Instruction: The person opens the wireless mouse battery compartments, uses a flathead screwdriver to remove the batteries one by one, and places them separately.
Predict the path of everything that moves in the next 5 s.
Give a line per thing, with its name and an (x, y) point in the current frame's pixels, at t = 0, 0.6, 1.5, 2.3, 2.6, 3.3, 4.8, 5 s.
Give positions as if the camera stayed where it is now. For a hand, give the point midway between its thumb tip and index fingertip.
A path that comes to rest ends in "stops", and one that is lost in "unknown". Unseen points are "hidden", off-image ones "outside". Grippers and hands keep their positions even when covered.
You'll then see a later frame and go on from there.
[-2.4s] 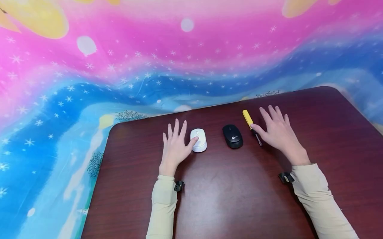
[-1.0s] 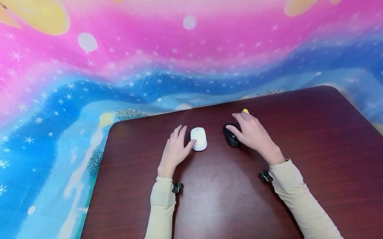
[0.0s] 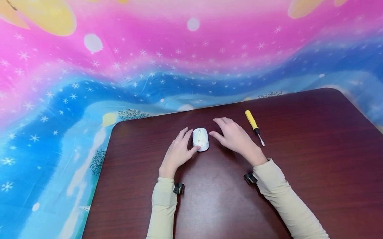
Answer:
right hand: (214, 127) (207, 132) (203, 137) (205, 139) stops

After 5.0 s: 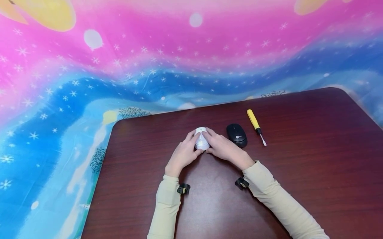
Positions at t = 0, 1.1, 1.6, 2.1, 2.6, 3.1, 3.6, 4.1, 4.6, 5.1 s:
white battery cover: hidden hidden hidden hidden (199, 133) (201, 128) (201, 127) stops
left hand: (204, 141) (201, 141) (198, 138) (198, 138) (200, 137) (199, 132) stops
right hand: (206, 141) (205, 140) (203, 138) (202, 136) (204, 133) (206, 128) stops

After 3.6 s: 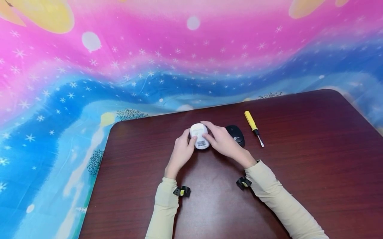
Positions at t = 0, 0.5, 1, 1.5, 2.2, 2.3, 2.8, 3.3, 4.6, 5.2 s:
white battery cover: (199, 128) (200, 127) (201, 127) (202, 127) (209, 118) (210, 117) (214, 119) (212, 131) (211, 139) (211, 139)
black and copper AA battery: hidden hidden hidden hidden (208, 135) (207, 135) (204, 133) (201, 131) (198, 130) (198, 130)
right hand: (204, 129) (203, 128) (204, 129) (205, 130) (212, 125) (213, 123) (216, 122) (214, 132) (220, 127) (237, 116)

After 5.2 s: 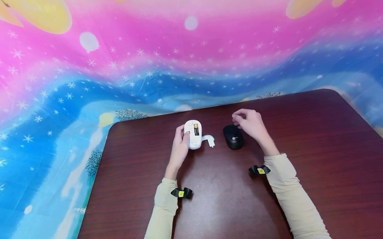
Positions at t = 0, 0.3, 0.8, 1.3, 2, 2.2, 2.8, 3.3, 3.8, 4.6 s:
white wireless mouse: (193, 134) (193, 135) (193, 135) (193, 135) (194, 136) (194, 136) (194, 136) (195, 136) (196, 137) (200, 141)
yellow-handled flathead screwdriver: (253, 128) (253, 128) (253, 128) (253, 128) (252, 128) (252, 128) (252, 127) (253, 115) (249, 102) (227, 111)
black and copper AA battery: (196, 130) (196, 131) (196, 131) (196, 131) (197, 132) (197, 132) (197, 131) (198, 132) (199, 132) (203, 136)
left hand: (189, 129) (190, 129) (189, 129) (190, 129) (191, 130) (191, 130) (190, 130) (192, 130) (194, 131) (198, 134)
right hand: (236, 116) (244, 112) (252, 112) (254, 114) (253, 122) (253, 124) (253, 125) (254, 113) (250, 101) (228, 110)

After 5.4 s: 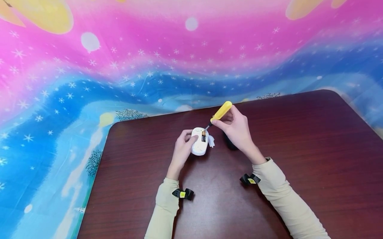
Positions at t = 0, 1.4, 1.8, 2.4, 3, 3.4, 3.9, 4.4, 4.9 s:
yellow-handled flathead screwdriver: (217, 118) (214, 120) (225, 111) (238, 106) (245, 105) (249, 106) (251, 107) (253, 110) (255, 116)
right hand: (217, 117) (212, 122) (222, 112) (235, 105) (245, 104) (249, 104) (252, 104) (256, 107) (258, 113)

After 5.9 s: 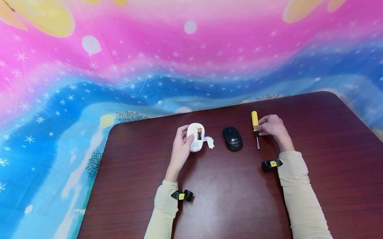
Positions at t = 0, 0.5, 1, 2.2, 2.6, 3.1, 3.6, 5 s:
right hand: (259, 126) (259, 126) (254, 110) (207, 126) (203, 130) (203, 131) (205, 133) (204, 129)

